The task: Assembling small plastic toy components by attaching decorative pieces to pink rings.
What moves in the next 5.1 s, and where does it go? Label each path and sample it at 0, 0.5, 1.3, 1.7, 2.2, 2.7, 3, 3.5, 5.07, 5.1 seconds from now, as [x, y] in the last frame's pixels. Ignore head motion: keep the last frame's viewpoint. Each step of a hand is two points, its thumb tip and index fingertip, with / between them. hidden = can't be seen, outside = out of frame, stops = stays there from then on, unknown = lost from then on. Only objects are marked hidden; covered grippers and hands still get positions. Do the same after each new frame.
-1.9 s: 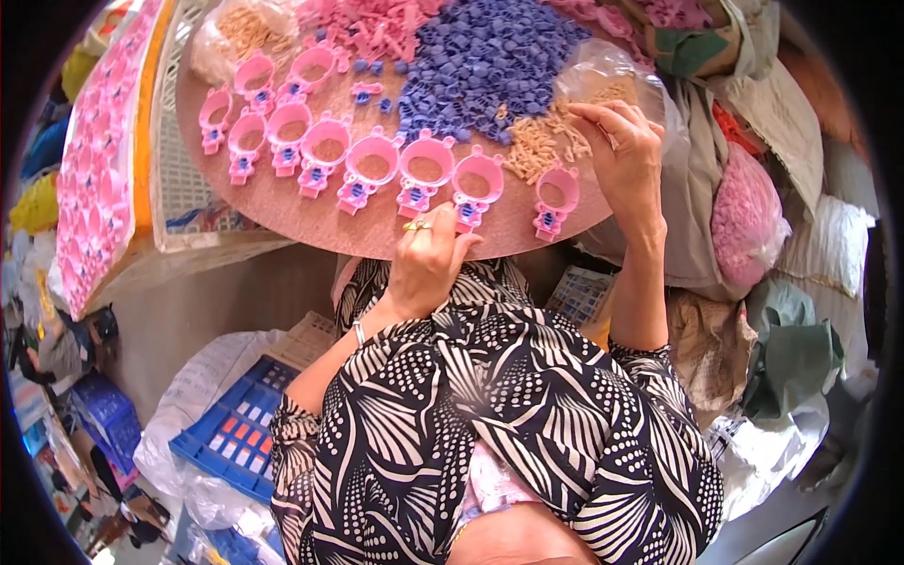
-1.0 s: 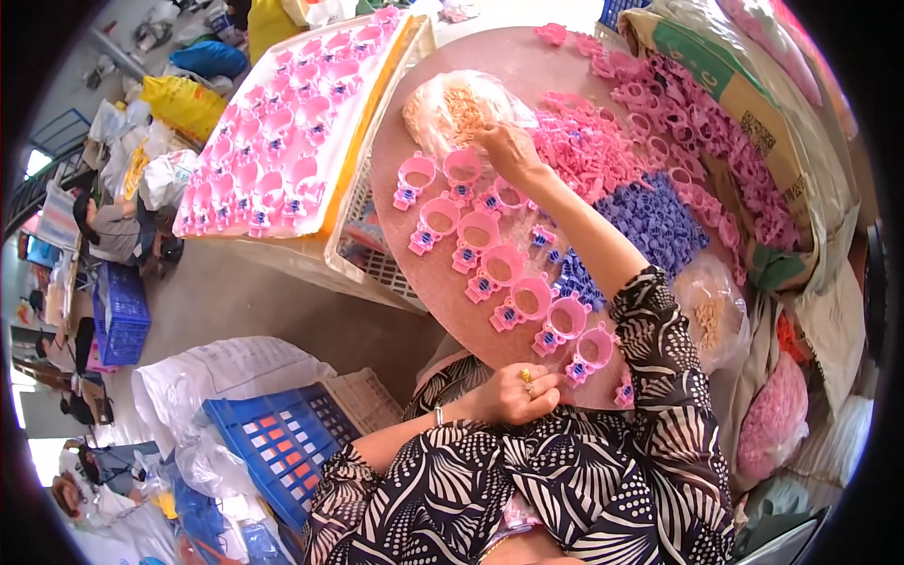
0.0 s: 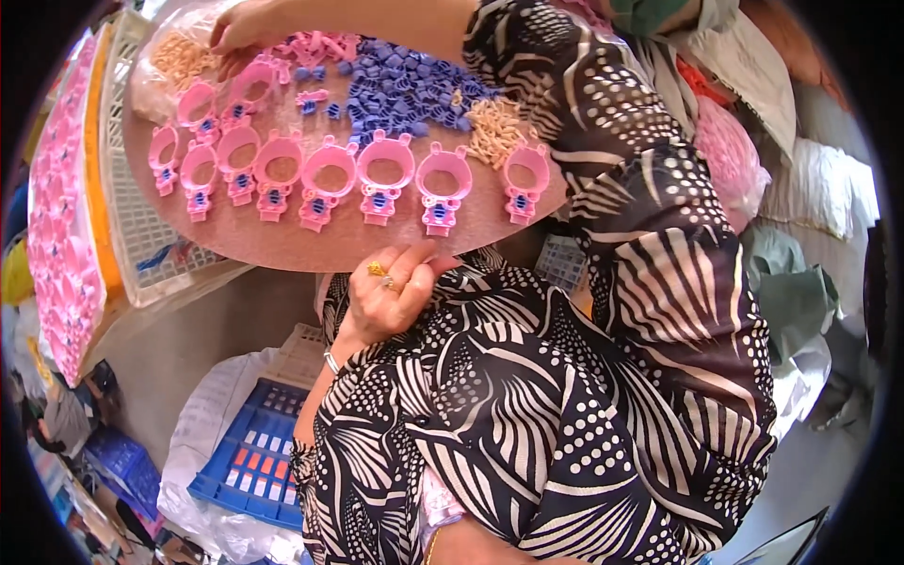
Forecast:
pink bear-shaped toy ring: [524, 179] [528, 177] [544, 166] [533, 168] [528, 171] [529, 170] [528, 173] [522, 179] [484, 151] [484, 152]
small beige plastic piece: hidden [533, 126] [533, 177] [528, 167] [510, 184] [517, 188] hidden hidden [495, 182] [494, 181]
left hand: [447, 258]/[424, 267] [534, 244]/[513, 218] [504, 219]/[500, 186] [506, 223]/[495, 191] [501, 224]/[498, 191] [503, 222]/[504, 202] [504, 227]/[506, 207] [498, 229]/[498, 215] [474, 206]/[447, 159] [475, 207]/[450, 159]
right hand: [286, 21]/[285, 30] [542, 126]/[539, 111] [552, 181]/[554, 170] [546, 183]/[539, 172] [533, 195]/[523, 192] [540, 196]/[528, 194] [533, 213]/[520, 201] [525, 214]/[512, 200] [503, 190]/[509, 175] [504, 187]/[507, 173]

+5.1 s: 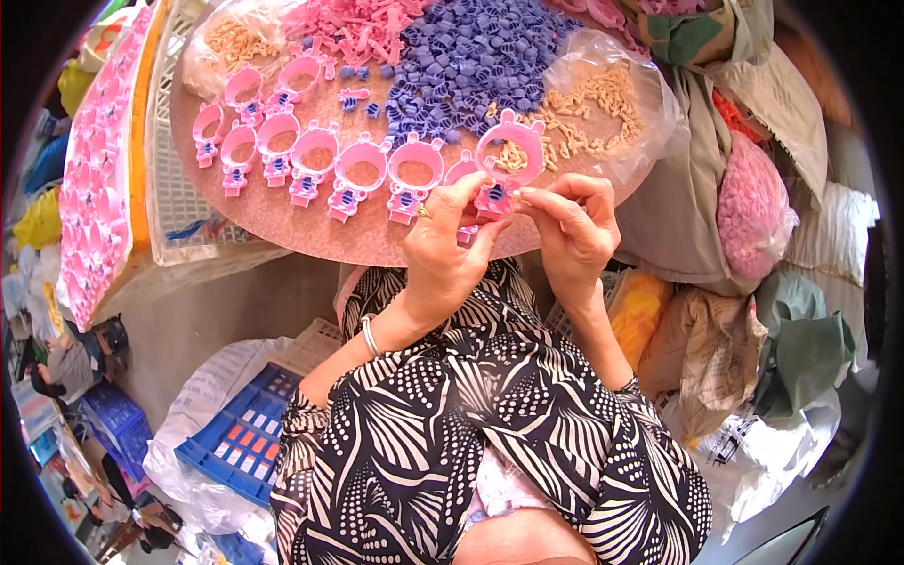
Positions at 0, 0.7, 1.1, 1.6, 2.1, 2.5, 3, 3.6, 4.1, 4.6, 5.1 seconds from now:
pink bear-shaped toy ring: [506, 162] [504, 161] [513, 161] [510, 160] [494, 156] [481, 144] [488, 153] [470, 136] [341, 118] [277, 113] [263, 99]
small beige plastic piece: [517, 195] [508, 188] [510, 189] [513, 190] [489, 187] hidden hidden hidden hidden hidden hidden
left hand: [498, 220]/[475, 169] [499, 219]/[466, 156] [500, 220]/[483, 162] [502, 221]/[482, 172] [481, 212]/[460, 165] [481, 208]/[450, 156] [478, 214]/[452, 165] [459, 199]/[464, 159] [337, 153]/[342, 142] [252, 147]/[264, 144] [245, 123]/[257, 117]
right hand: [527, 202]/[529, 187] [537, 218]/[515, 193] [517, 209]/[519, 188] [518, 198]/[524, 196] [506, 198]/[505, 195] [486, 186]/[501, 183] [483, 180]/[510, 130] [491, 155]/[497, 133] [431, 92]/[424, 75] [368, 71]/[378, 71] [373, 51]/[364, 52]

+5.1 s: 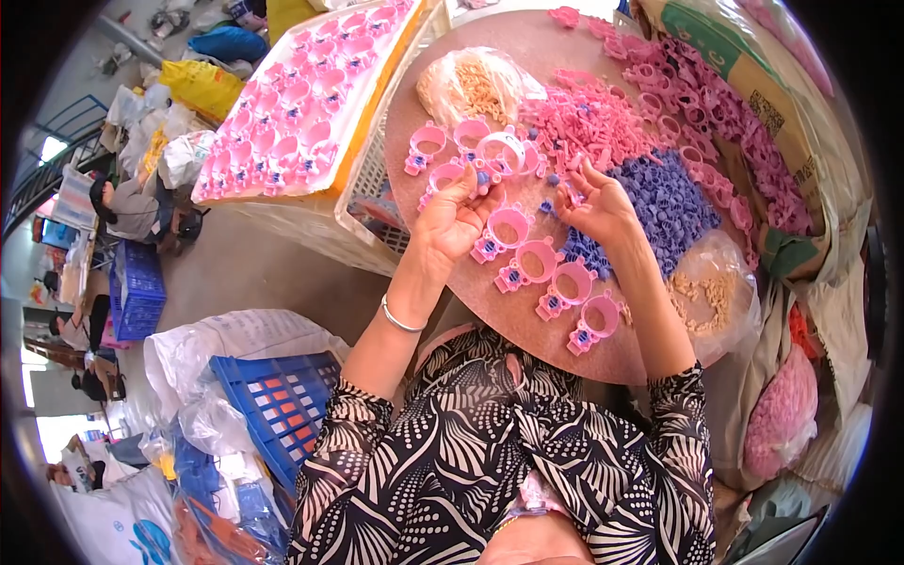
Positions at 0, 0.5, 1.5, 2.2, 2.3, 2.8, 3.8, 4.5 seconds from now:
pink bear-shaped toy ring: [496, 158] [512, 148] [544, 154] [520, 156] [508, 145] [502, 140] [534, 157] [540, 163]
small pink plastic piece: [572, 192] [552, 171] [540, 181] hidden hidden hidden hidden hidden
small pink plastic piece: hidden hidden hidden hidden hidden [564, 133] [531, 173] [532, 173]
left hand: [474, 166]/[483, 167] [484, 149]/[495, 149] [520, 161]/[532, 157] [508, 166]/[511, 156] [487, 155]/[493, 154] [479, 147]/[486, 150] [510, 161]/[525, 161] [531, 183]/[527, 158]
right hand: [580, 172]/[572, 168] [555, 180]/[547, 165] [553, 188]/[548, 178] [558, 167]/[566, 153] [586, 151]/[583, 143] [573, 133]/[575, 136] [556, 171]/[546, 164] [553, 177]/[556, 164]

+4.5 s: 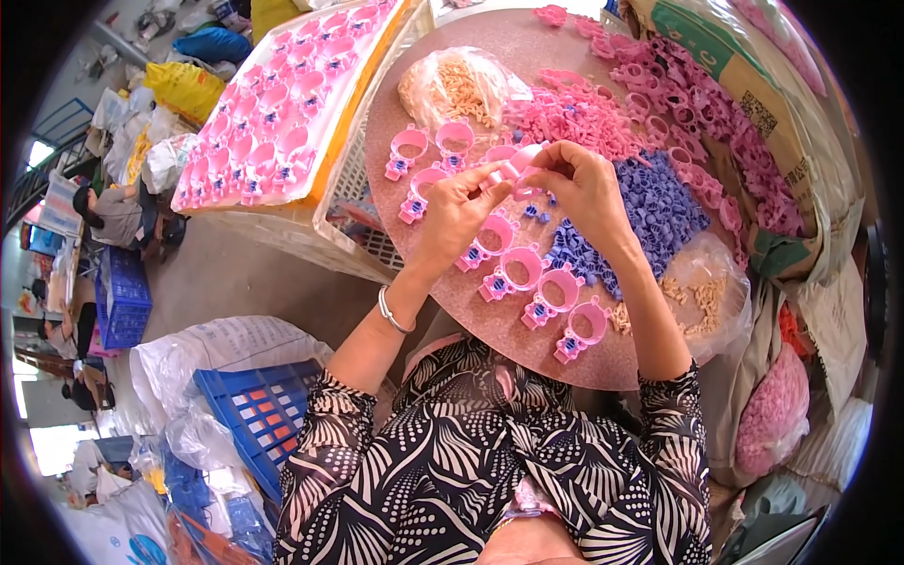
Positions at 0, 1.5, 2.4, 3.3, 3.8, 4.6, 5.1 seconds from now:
pink bear-shaped toy ring: [520, 167] [243, 49] hidden hidden hidden hidden hidden
small beige plastic piece: hidden hidden hidden hidden hidden [611, 315] [608, 335]
left hand: [510, 187]/[506, 162] [233, 51]/[241, 57] [275, 63]/[268, 69] [469, 268]/[479, 245] [503, 309]/[503, 270] [548, 363]/[559, 332] [549, 366]/[570, 332]
right hand: [533, 181]/[536, 166] [659, 228]/[660, 224] [679, 273]/[679, 267] [631, 256]/[630, 247] [629, 274]/[627, 264] [618, 328]/[622, 326] [620, 343]/[622, 336]

